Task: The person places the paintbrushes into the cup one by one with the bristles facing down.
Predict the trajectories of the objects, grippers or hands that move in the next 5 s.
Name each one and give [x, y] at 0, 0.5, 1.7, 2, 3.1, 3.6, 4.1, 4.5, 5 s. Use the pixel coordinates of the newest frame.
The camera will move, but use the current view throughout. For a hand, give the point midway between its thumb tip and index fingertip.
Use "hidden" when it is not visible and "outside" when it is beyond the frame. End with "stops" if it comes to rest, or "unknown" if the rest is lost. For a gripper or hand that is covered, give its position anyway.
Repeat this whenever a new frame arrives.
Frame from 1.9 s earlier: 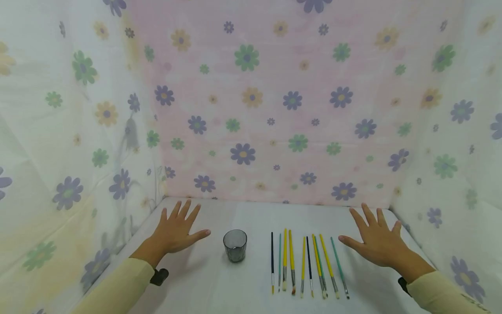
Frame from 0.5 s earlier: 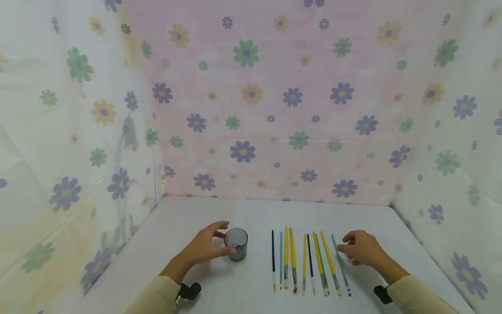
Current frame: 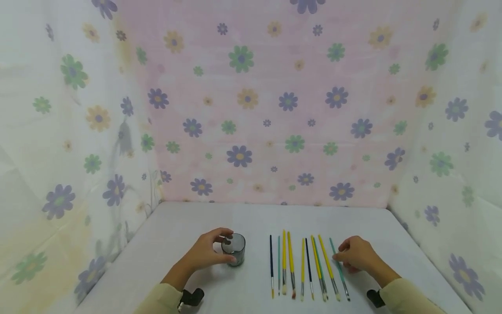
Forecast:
teal paintbrush with dark tip: [340, 269] [339, 270] [337, 257] [333, 248] [304, 228] [289, 220] [272, 213] [263, 212] [251, 216]
right hand: [332, 255] [331, 258] [328, 243] [324, 235] [299, 215] [286, 208] [269, 203] [261, 202] [249, 206]

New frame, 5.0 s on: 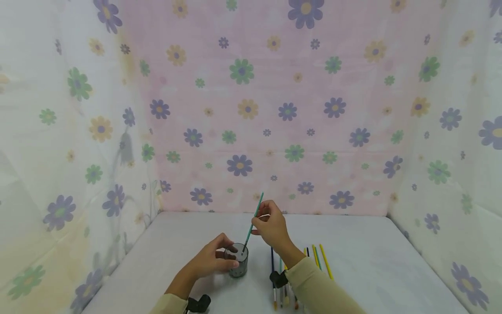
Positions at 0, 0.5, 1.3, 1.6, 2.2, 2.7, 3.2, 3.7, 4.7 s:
teal paintbrush with dark tip: [253, 224] [249, 230] [245, 240] stops
right hand: [250, 214] [245, 223] [243, 229] [242, 230] [245, 230] [259, 230] [274, 234] [289, 238] [322, 259]

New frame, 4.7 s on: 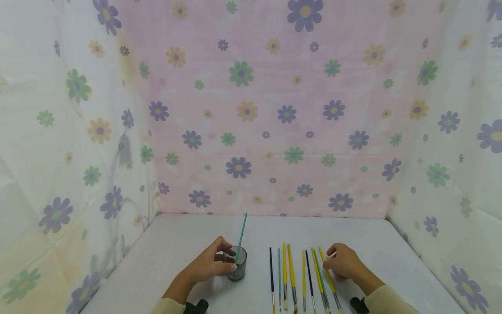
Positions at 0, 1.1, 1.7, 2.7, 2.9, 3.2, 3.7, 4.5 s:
yellow paintbrush: [330, 280] [332, 282] [330, 280] [316, 259] [313, 255] [304, 246] [295, 238] [283, 228]
right hand: [321, 262] [322, 268] [320, 262] [307, 241] [304, 237] [299, 230] [290, 223] [279, 216]

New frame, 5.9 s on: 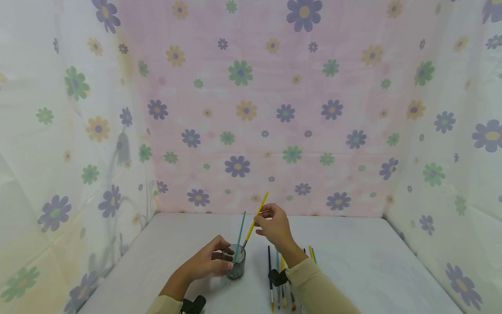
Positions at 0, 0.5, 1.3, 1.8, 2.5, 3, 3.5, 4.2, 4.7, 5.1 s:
yellow paintbrush: [254, 222] [249, 229] [245, 239] stops
right hand: [252, 213] [246, 221] [241, 230] [240, 233] [244, 233] [258, 233] [275, 239] [297, 249] [310, 256] [311, 262]

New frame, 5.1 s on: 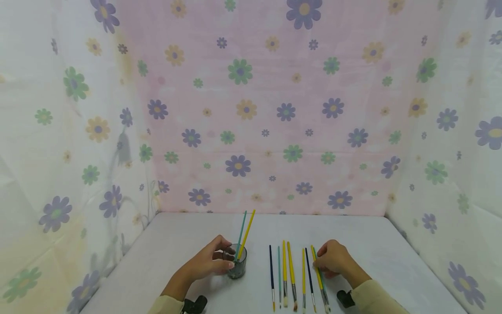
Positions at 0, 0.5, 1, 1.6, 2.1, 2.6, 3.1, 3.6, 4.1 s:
thin teal paintbrush: [322, 278] [320, 278] [319, 277] [317, 267] [308, 253] [296, 242] [283, 234] [275, 230] [263, 232]
right hand: [313, 261] [311, 263] [310, 262] [306, 250] [298, 236] [289, 225] [281, 217] [277, 216] [266, 220]

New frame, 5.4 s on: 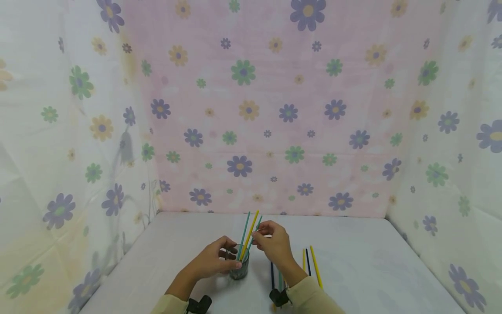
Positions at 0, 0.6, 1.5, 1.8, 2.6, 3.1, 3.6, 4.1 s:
right hand: [249, 230] [251, 231] [277, 234] [286, 236] [304, 244] [310, 252] [310, 260] [310, 264]

